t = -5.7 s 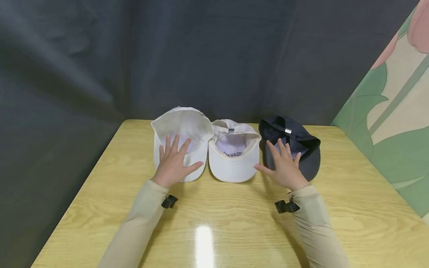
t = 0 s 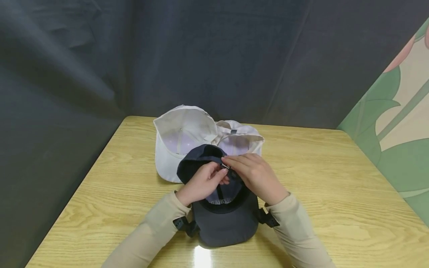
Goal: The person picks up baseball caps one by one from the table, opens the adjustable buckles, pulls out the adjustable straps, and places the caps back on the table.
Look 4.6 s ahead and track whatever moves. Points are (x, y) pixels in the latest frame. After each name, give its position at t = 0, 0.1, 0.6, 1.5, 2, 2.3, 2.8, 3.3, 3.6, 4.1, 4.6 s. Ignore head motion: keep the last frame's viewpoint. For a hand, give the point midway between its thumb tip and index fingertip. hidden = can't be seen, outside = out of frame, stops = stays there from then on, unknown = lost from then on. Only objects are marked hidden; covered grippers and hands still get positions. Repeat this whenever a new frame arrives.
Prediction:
left hand: (232, 173) (232, 174) (233, 174) (233, 176) (234, 177) (235, 181) (232, 174) (233, 168) (218, 156) (214, 157) (212, 155)
right hand: (234, 165) (234, 164) (234, 163) (235, 165) (236, 166) (237, 166) (237, 161) (246, 179) (249, 175) (249, 174) (253, 173)

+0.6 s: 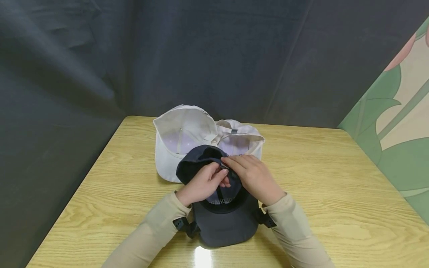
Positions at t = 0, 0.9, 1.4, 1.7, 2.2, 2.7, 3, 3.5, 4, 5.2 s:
navy Colorado baseball cap: (221, 194) (221, 195) (221, 196) (223, 196) (223, 196) (222, 199) (223, 199) (222, 199) (222, 200) (226, 204)
left hand: (233, 174) (233, 176) (234, 177) (235, 181) (232, 174) (233, 168) (218, 156) (214, 156) (212, 155) (223, 162)
right hand: (234, 163) (234, 164) (235, 165) (237, 166) (237, 161) (246, 178) (248, 174) (249, 174) (253, 173) (238, 170)

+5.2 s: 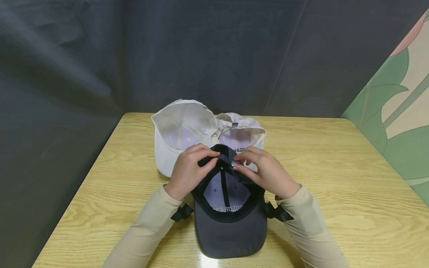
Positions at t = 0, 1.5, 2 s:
left hand: (224, 157) (199, 138) (200, 139)
right hand: (239, 165) (251, 160) (252, 159)

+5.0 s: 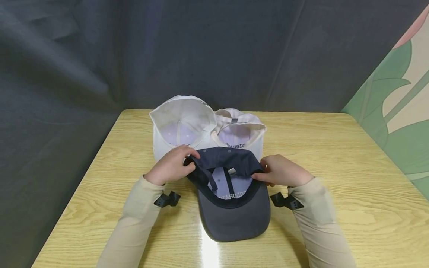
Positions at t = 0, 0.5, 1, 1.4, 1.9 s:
navy Colorado baseball cap: (231, 191) (224, 187) (216, 171) (223, 151) (213, 126)
left hand: (201, 161) (234, 178) (242, 182) (218, 162) (195, 134)
right hand: (264, 178) (251, 166) (236, 164) (240, 153) (244, 147)

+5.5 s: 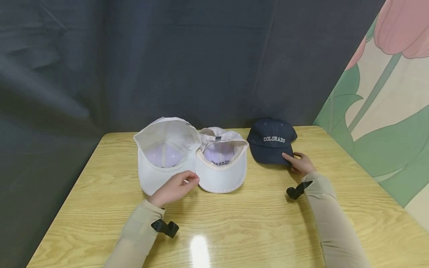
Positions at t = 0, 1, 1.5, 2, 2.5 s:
right hand: (295, 153) (259, 145) (245, 155) (244, 157) (248, 157)

